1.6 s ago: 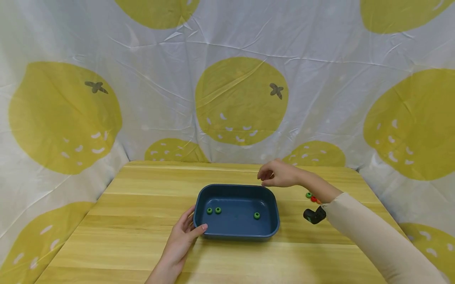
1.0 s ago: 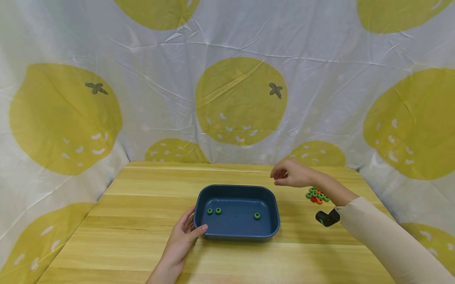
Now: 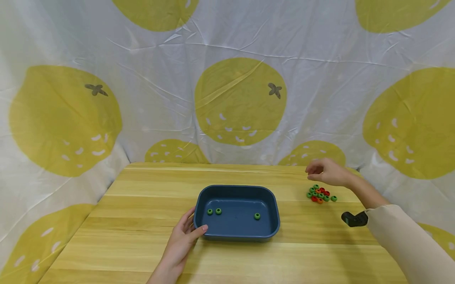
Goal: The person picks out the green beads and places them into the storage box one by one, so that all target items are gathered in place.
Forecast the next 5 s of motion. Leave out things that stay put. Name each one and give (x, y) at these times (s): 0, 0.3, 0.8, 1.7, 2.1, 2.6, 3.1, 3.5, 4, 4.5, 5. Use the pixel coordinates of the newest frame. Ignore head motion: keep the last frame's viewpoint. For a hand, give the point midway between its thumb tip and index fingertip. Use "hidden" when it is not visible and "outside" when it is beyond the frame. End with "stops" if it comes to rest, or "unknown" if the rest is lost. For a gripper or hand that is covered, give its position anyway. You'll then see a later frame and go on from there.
green bead: (333, 198) (333, 198) (333, 198) (333, 198) (333, 198) (333, 196) (335, 193) (334, 189) (325, 184) (309, 181) (294, 178)
right hand: (303, 177) (308, 177) (319, 177) (335, 194) (330, 198) (329, 198) (332, 196) (329, 191) (320, 186) (304, 183) (290, 181)

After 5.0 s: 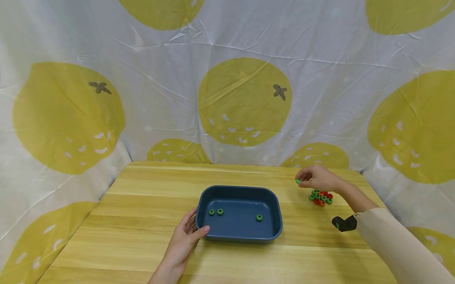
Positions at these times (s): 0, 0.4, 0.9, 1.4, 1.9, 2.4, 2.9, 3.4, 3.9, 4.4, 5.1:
green bead: (298, 181) (289, 180) (280, 180) (269, 182) (260, 185) (250, 186) (239, 192) (232, 195) (226, 204) stops
right hand: (293, 183) (285, 183) (275, 183) (263, 185) (254, 187) (245, 189) (233, 194) (225, 198) (224, 198) (231, 196) (242, 193)

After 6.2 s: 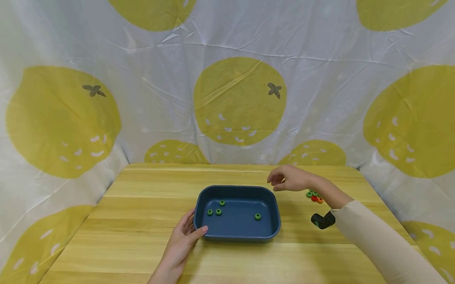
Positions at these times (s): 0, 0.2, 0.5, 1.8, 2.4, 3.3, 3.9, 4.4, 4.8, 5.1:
green bead: (327, 198) (327, 198) (327, 198) (327, 198) (327, 198) (327, 197) (326, 192) (318, 187) (309, 184) (304, 183)
right hand: (266, 188) (274, 185) (285, 184) (313, 187) (324, 197) (323, 200) (321, 194) (313, 189) (304, 185) (299, 184)

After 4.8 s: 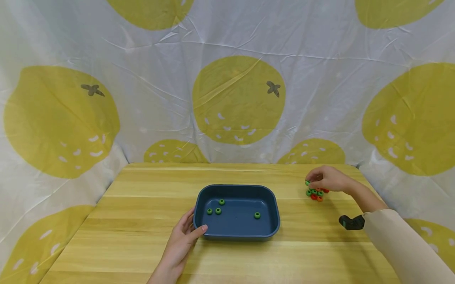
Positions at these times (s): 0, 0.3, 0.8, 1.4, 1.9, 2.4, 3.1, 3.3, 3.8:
green bead: (308, 182) (303, 181) (294, 179) (283, 178) (275, 179) (267, 179) (251, 182) (245, 183) (236, 186)
right hand: (303, 184) (298, 183) (289, 181) (279, 181) (270, 181) (262, 181) (245, 183) (240, 185) (231, 187)

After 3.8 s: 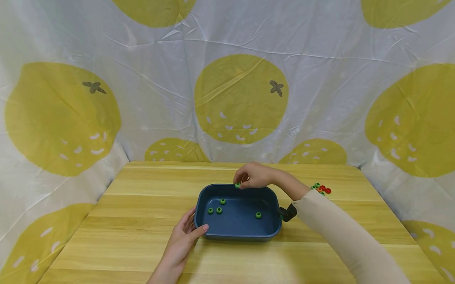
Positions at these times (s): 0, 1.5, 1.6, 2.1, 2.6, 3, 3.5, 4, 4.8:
green bead: (237, 185) (230, 200) stops
right hand: (232, 187) (240, 189) (242, 188) (254, 186) (273, 183) (290, 182) (301, 187) (306, 192) (303, 196)

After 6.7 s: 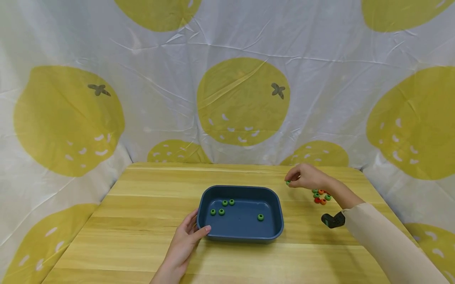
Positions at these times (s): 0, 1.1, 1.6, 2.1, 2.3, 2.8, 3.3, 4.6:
green bead: (288, 183) (262, 179) (248, 184) (233, 190) (230, 191) (224, 227) stops
right hand: (283, 184) (256, 182) (242, 186) (227, 191) (224, 193) (221, 195) (228, 195) (261, 184)

